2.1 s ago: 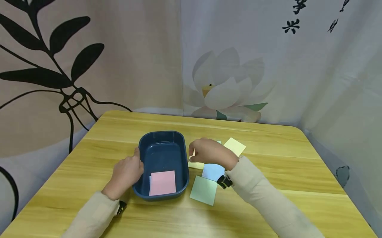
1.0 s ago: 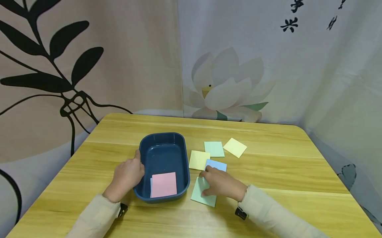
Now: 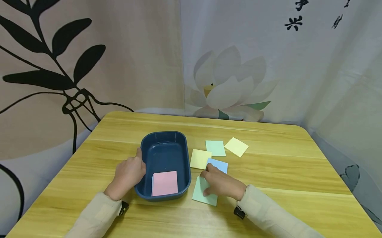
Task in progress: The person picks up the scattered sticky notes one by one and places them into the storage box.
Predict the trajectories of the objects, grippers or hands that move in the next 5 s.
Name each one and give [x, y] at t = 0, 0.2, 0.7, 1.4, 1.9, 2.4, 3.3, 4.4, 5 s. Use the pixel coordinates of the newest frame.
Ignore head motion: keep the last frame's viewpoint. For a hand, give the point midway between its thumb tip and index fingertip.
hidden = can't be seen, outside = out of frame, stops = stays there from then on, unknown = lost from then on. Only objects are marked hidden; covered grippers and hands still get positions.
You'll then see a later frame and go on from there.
light green sticky note pad: [205, 191] [205, 192] [205, 196] [208, 196] [208, 186] [194, 168] [167, 164] [160, 181] [162, 185]
right hand: [199, 187] [199, 188] [199, 192] [204, 183] [202, 173] [189, 156] [161, 153] [153, 169] [156, 175]

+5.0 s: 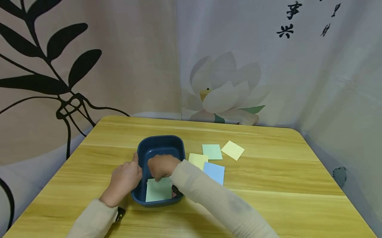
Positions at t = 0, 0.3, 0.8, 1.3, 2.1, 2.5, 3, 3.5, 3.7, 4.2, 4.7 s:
blue sticky note pad: [213, 174] [213, 174] [213, 174] [213, 174] [213, 174] [213, 174] [222, 176] [221, 174] [221, 175] [222, 177] [221, 179]
right hand: [153, 180] [149, 181] [150, 178] [162, 167] [208, 165] [213, 169] [213, 171] [212, 172] [213, 172] [213, 174] [215, 170]

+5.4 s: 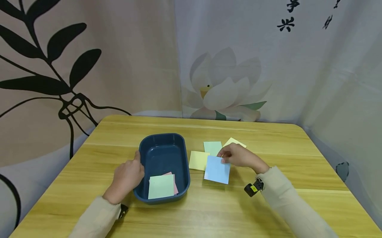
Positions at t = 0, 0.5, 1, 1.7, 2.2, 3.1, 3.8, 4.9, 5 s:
blue sticky note pad: [217, 170] [203, 152] [179, 149] [161, 157] [162, 159] stops
right hand: [216, 160] [202, 142] [178, 140] [159, 148] [160, 150] [160, 151] [158, 154] [209, 144] [216, 144]

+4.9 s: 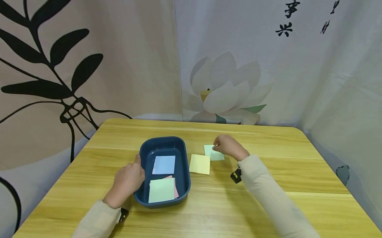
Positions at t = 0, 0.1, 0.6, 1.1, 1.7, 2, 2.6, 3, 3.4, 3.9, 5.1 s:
yellow sticky note pad: [235, 150] [235, 150] [235, 150] [234, 150] [234, 150] [234, 151] [234, 150] [235, 150] [235, 151] [232, 148] [188, 144]
right hand: [210, 147] [217, 147] [236, 150] [236, 152] [234, 152] [234, 153] [234, 149] [236, 146] [238, 146] [236, 144] [190, 136]

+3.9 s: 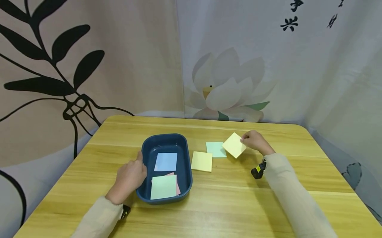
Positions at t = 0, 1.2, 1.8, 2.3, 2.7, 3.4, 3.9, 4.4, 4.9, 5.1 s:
yellow sticky note pad: [235, 145] [189, 141] [169, 148] [163, 155] [163, 160] stops
right hand: [238, 142] [191, 134] [171, 140] [163, 147] [162, 150] [164, 151] [164, 153] [160, 152] [165, 145] [172, 143]

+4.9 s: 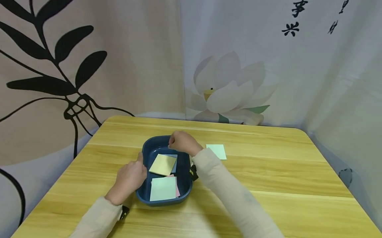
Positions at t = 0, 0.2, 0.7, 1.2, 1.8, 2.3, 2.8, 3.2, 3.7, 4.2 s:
right hand: [165, 147] [173, 145] [196, 141] [217, 146] [202, 158] [202, 161] [202, 161] [202, 157] [203, 154] [208, 146]

